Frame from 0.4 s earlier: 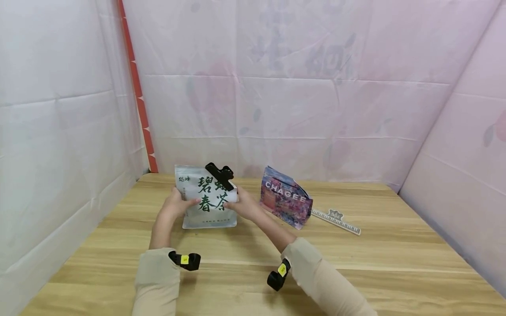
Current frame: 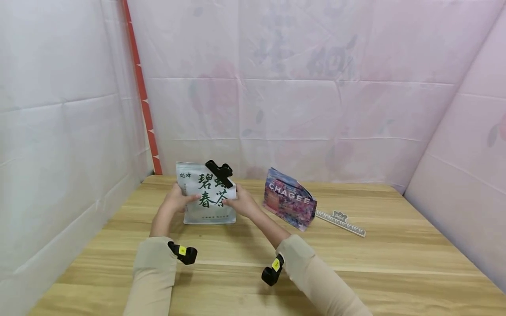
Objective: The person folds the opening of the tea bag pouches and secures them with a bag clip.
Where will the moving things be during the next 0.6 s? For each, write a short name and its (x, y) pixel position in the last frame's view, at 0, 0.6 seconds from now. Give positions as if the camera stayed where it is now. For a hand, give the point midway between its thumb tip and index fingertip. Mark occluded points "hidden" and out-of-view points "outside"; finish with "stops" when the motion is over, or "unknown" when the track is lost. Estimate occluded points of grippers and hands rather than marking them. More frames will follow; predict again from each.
left hand: (197, 192) (189, 175)
right hand: (232, 195) (258, 183)

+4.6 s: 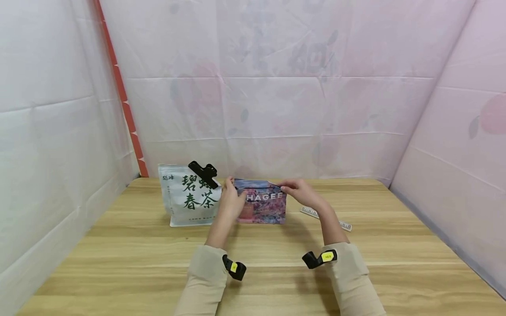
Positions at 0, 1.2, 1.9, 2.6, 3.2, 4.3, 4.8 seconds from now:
left hand: (247, 184) (282, 185) (282, 188) stops

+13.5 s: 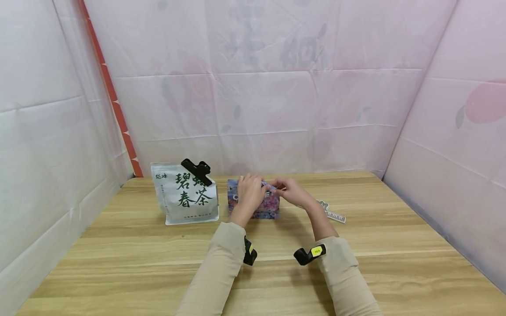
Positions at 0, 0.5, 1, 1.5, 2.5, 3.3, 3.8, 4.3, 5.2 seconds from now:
long white piano-key bag clip: (324, 212) (324, 212) (324, 212) (324, 212) (324, 212) (324, 212) (324, 212) (316, 204) (303, 191)
right hand: (278, 191) (280, 192) (280, 192) (279, 193) (278, 193) (285, 184) (313, 192) unknown

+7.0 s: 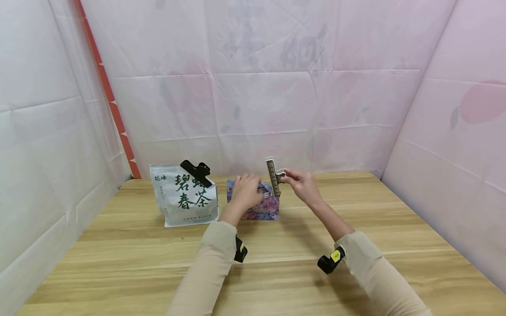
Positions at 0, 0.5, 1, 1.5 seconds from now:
long white piano-key bag clip: (274, 176) (273, 178) (266, 181) (263, 184)
left hand: (269, 189) (257, 187) stops
right hand: (290, 175) (289, 176) (279, 178) (275, 180)

